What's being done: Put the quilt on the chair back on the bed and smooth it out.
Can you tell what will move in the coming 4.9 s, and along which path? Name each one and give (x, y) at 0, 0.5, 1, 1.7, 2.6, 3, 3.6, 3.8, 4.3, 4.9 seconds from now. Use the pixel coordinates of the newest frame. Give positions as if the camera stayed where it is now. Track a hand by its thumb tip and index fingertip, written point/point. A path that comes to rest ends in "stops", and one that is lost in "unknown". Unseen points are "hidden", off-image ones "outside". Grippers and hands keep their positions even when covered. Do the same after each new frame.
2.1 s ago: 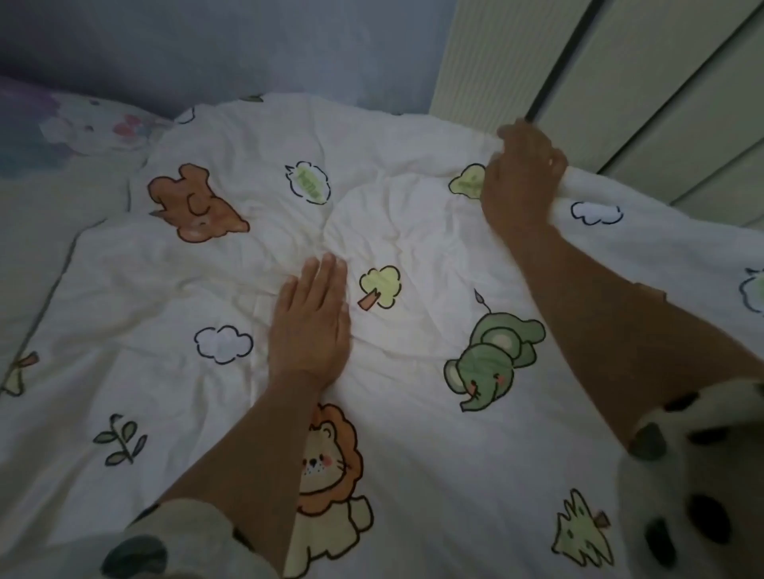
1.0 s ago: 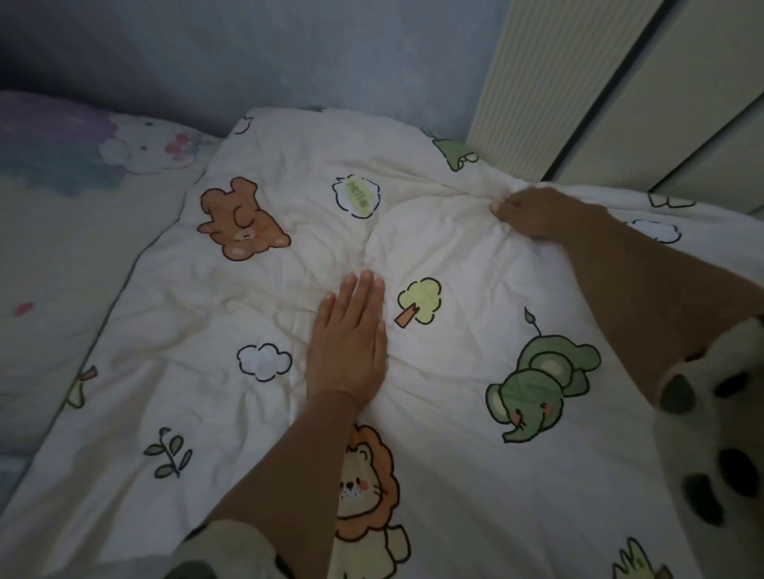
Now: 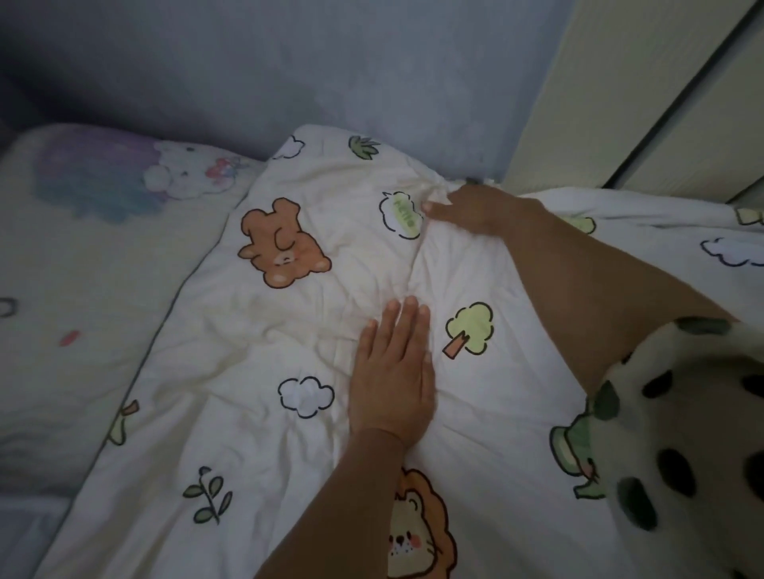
white quilt with cartoon animal print: (448, 370) (450, 376) (456, 385) (458, 388) (458, 394) (461, 405) (545, 466) (545, 466) (545, 466) (595, 418)
left hand: (423, 354)/(417, 307) (424, 353)/(417, 307) (424, 353)/(419, 306) (422, 354)/(417, 308) (422, 353)/(418, 308) (423, 352)/(420, 307) (428, 354)/(419, 307) (484, 350)/(465, 295) (635, 364)/(627, 312) (623, 361)/(619, 312)
right hand: (420, 207)/(449, 209) (388, 198)/(406, 186) (364, 201)/(359, 174) (519, 215)/(536, 223) (600, 209)/(620, 230) (617, 234)/(628, 237) (655, 377)/(667, 329) (656, 377)/(664, 328) outside/(759, 259) outside

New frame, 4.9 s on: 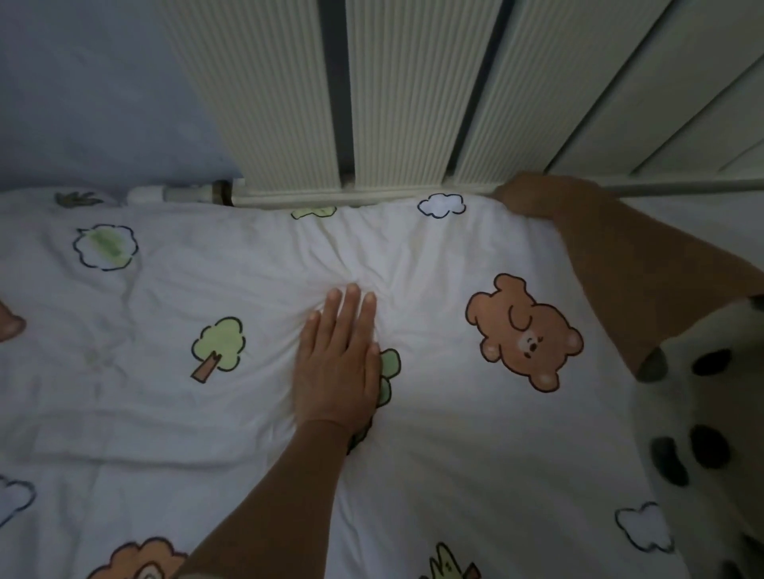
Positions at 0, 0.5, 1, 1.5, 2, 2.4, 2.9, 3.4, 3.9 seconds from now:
white quilt with cartoon animal print: (406, 382) (438, 390) (423, 386) (403, 375) (401, 372) (403, 381) (367, 420) stops
left hand: (368, 343)/(363, 295) (370, 345)/(363, 296) (368, 345)/(361, 296) (368, 344)/(362, 295) (369, 344)/(363, 295) (368, 345)/(363, 296) (369, 344)/(364, 296) (369, 342)/(361, 294) (232, 549)/(231, 481)
right hand: (495, 198)/(503, 201) (649, 257)/(629, 267) (625, 192)/(655, 156) (523, 165)/(535, 173) (492, 178)/(490, 196) (401, 190)/(410, 208) (413, 233)/(411, 204) (421, 378)/(429, 328) (423, 378)/(431, 328)

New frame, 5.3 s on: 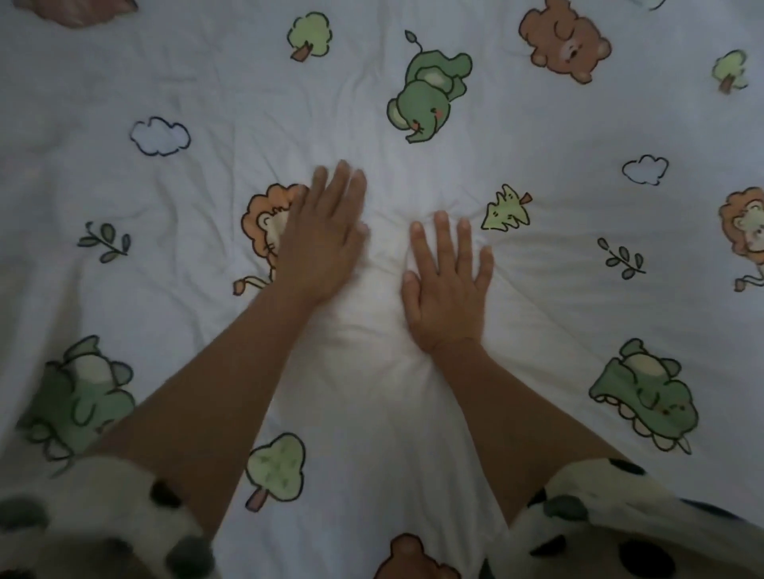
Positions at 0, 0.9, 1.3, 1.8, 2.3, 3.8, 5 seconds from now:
left hand: (359, 220)/(354, 173) (356, 411)/(340, 361) (343, 544)/(336, 475) (327, 546)/(324, 487) outside outside outside
right hand: (413, 274)/(423, 226) (409, 416)/(417, 364) (404, 485)/(410, 435) (404, 479)/(410, 428) outside outside outside

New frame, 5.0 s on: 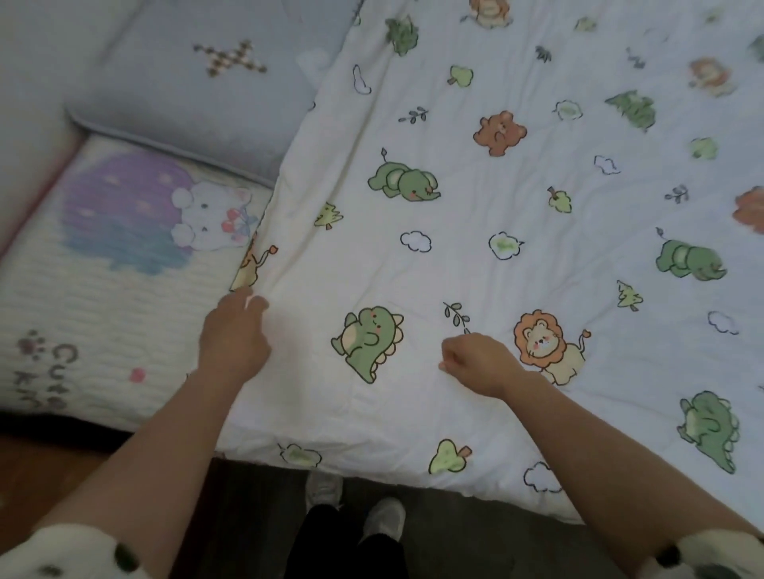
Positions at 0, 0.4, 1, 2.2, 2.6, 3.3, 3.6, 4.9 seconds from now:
white quilt with cartoon animal print: (525, 221) (525, 221) (525, 221) (515, 109) (556, 217) stops
left hand: (250, 339)/(258, 310) (323, 244)/(339, 223) (325, 115)/(347, 87) (338, 76)/(346, 73) (338, 86)/(339, 66) (544, 151)/(549, 147) outside outside
right hand: (440, 360)/(456, 364) (443, 280)/(454, 285) (430, 186)/(430, 189) (420, 176)/(417, 163) (424, 175)/(419, 158) (613, 191)/(611, 181) outside outside

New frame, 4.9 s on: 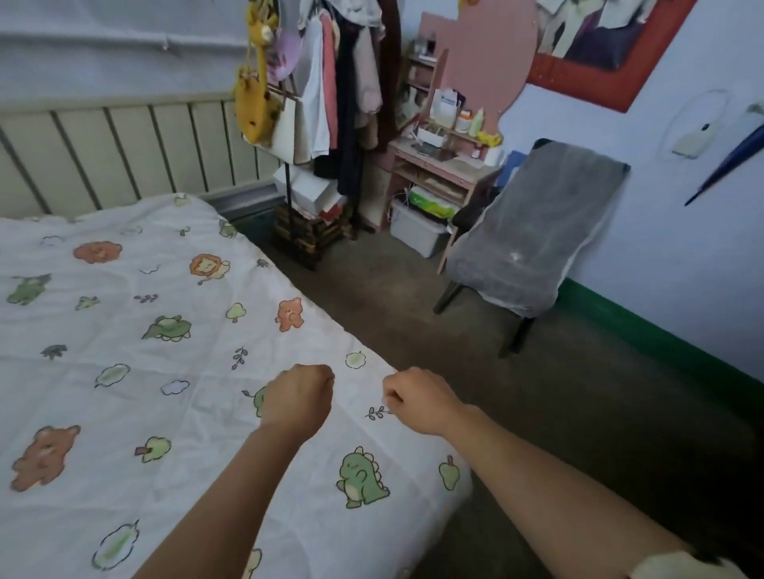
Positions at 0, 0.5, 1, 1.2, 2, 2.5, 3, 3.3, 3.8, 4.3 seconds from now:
white quilt with cartoon animal print: (167, 376) (167, 376) (167, 376) (167, 376) (202, 435) (210, 452) (198, 445) (198, 445) (198, 445) (185, 391)
left hand: (321, 375)/(324, 382) (353, 348)/(354, 351) (392, 385)/(390, 388) (401, 394)/(399, 399) (449, 416)/(442, 427) (465, 420)/(457, 421) (434, 405)/(416, 415) (418, 393)/(398, 401) (353, 311)/(340, 310) (314, 299)/(298, 301)
right hand: (391, 392)/(396, 405) (385, 317)/(391, 322) (400, 335)/(404, 339) (393, 349)/(396, 350) (419, 384)/(408, 396) (401, 367)/(405, 373) (400, 373)/(387, 386) (393, 367)/(381, 379) (343, 293)/(333, 297) (302, 279)/(286, 287)

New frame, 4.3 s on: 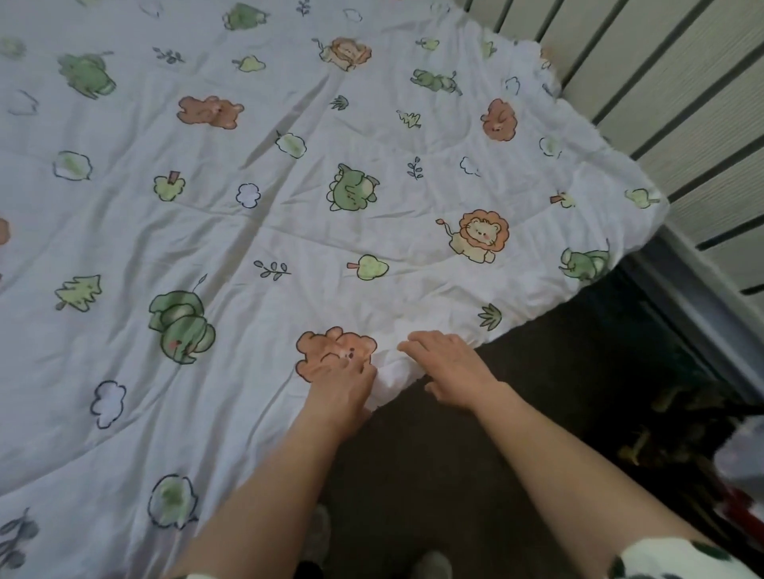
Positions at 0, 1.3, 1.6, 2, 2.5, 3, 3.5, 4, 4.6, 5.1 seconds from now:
white quilt with cartoon animal print: (263, 215) (382, 186) (462, 143) (462, 143) (542, 125) (553, 137) (571, 121) (494, 48) (461, 18) (447, 52)
left hand: (369, 404)/(369, 368) (507, 289)/(504, 278) (545, 256)/(542, 250) (595, 231)/(591, 223) (623, 210)/(616, 196) (626, 223)/(636, 211) (643, 192)/(639, 194) (580, 137)/(583, 131) (525, 107)/(525, 99) (527, 113)/(520, 106)
right hand: (429, 382)/(400, 342) (543, 290)/(528, 281) (594, 239)/(579, 234) (654, 198)/(637, 192) (663, 190)/(652, 178) (678, 199)/(664, 196) (684, 186)/(676, 181) (618, 112)/(605, 105) (560, 79)/(561, 72) (531, 82)/(531, 93)

